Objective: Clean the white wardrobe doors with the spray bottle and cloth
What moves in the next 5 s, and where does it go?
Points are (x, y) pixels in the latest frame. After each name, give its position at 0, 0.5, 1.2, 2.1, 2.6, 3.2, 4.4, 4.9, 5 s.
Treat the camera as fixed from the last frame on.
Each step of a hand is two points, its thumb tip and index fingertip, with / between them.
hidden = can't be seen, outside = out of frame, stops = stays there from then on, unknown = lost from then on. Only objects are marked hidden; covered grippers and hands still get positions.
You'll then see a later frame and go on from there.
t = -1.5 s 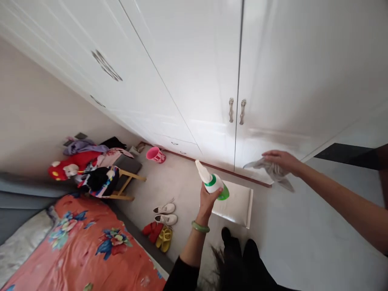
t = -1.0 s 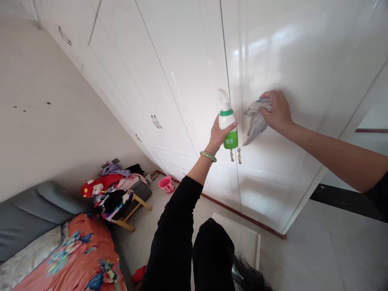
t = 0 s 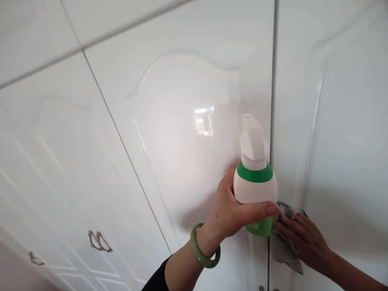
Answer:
green and white spray bottle: (256, 184) (250, 129) (269, 21) outside outside outside outside outside outside
gray cloth with blue trim: (286, 240) (292, 196) (298, 68) (315, 59) (314, 62) (310, 61) outside outside outside
left hand: (285, 205)/(261, 170) (267, 107)/(238, 111) outside unknown
right hand: (288, 237)/(267, 229) (293, 190)/(280, 173) (277, 55)/outside (279, 50)/outside (281, 47)/(286, 0) (283, 44)/outside outside outside outside

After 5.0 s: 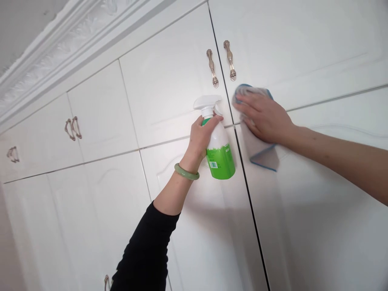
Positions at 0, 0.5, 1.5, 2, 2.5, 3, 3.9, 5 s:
green and white spray bottle: (218, 144) (220, 144) (223, 139) (234, 138) (236, 139) (234, 140) (231, 137) (231, 138)
gray cloth with blue trim: (255, 129) (259, 105) (243, 68) (385, 82) (298, 109) (350, 34) outside (240, 33)
left hand: (223, 115)/(220, 118) (225, 113)/(223, 117) (230, 110)/(227, 113) (244, 109)/(239, 111) (246, 108)/(240, 111) (243, 108)/(241, 113) (238, 102)/(236, 110) (235, 105)/(237, 110)
right hand: (245, 115)/(236, 102) (243, 97)/(234, 82) (235, 65)/(231, 43) (381, 67)/(365, 48) (290, 99)/(276, 85) (348, 18)/outside outside (231, 31)/(218, 19)

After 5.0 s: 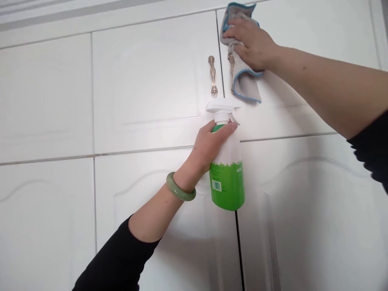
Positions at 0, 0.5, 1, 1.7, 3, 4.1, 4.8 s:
green and white spray bottle: (226, 160) (226, 159) (227, 157) (196, 203) outside (173, 285) outside
gray cloth with blue trim: (242, 55) (296, 62) (352, 69) (275, 133) hidden (248, 161) (255, 168)
left hand: (237, 122)/(236, 128) (238, 121)/(236, 127) (236, 120)/(235, 127) (205, 164)/(204, 160) (103, 289)/(112, 260) (190, 232)/(193, 216) (176, 244)/(181, 224)

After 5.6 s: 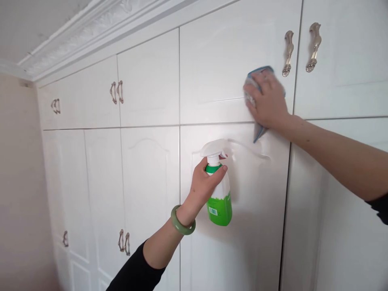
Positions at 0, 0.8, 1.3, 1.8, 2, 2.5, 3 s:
green and white spray bottle: (217, 188) (198, 199) (198, 200) (187, 208) (203, 195) (235, 187) (239, 190)
gray cloth with blue trim: (259, 99) (251, 58) (235, 112) (191, 130) (243, 107) (266, 54) (301, 106)
left hand: (226, 166)/(226, 158) (204, 175)/(204, 169) (205, 176)/(205, 170) (193, 181)/(192, 174) (208, 170)/(208, 164) (244, 162)/(243, 156) (247, 165)/(246, 158)
right hand: (246, 105)/(243, 89) (236, 61)/(245, 37) (224, 123)/(218, 107) (185, 135)/(178, 130) (232, 113)/(224, 104) (246, 57)/(256, 34) (298, 98)/(280, 84)

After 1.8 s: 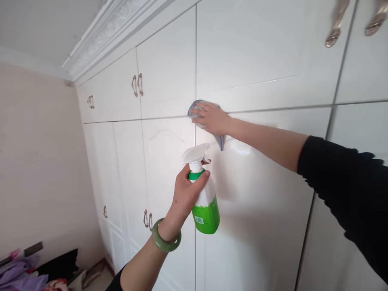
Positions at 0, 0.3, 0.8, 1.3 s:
green and white spray bottle: (203, 196) (219, 184) (254, 178) (258, 182)
gray cloth with blue trim: (206, 120) (267, 91) (303, 20) (347, 85)
left hand: (210, 170)/(209, 163) (225, 160)/(225, 153) (266, 153)/(264, 146) (270, 155)/(268, 148)
right hand: (200, 125)/(194, 120) (253, 99)/(244, 89) (275, 26)/outside (346, 73)/(319, 57)

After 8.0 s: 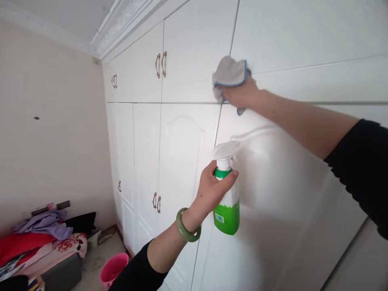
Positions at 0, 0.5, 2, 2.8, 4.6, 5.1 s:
green and white spray bottle: (226, 194) (232, 234) (217, 223) (184, 254) (233, 239) (257, 242)
gray cloth with blue trim: (230, 82) (218, 143) (263, 37) hidden (359, 122) hidden
left hand: (238, 172)/(232, 170) (251, 202)/(239, 194) (227, 194)/(221, 193) (195, 215)/(190, 210) (242, 205)/(235, 198) (269, 210)/(258, 195)

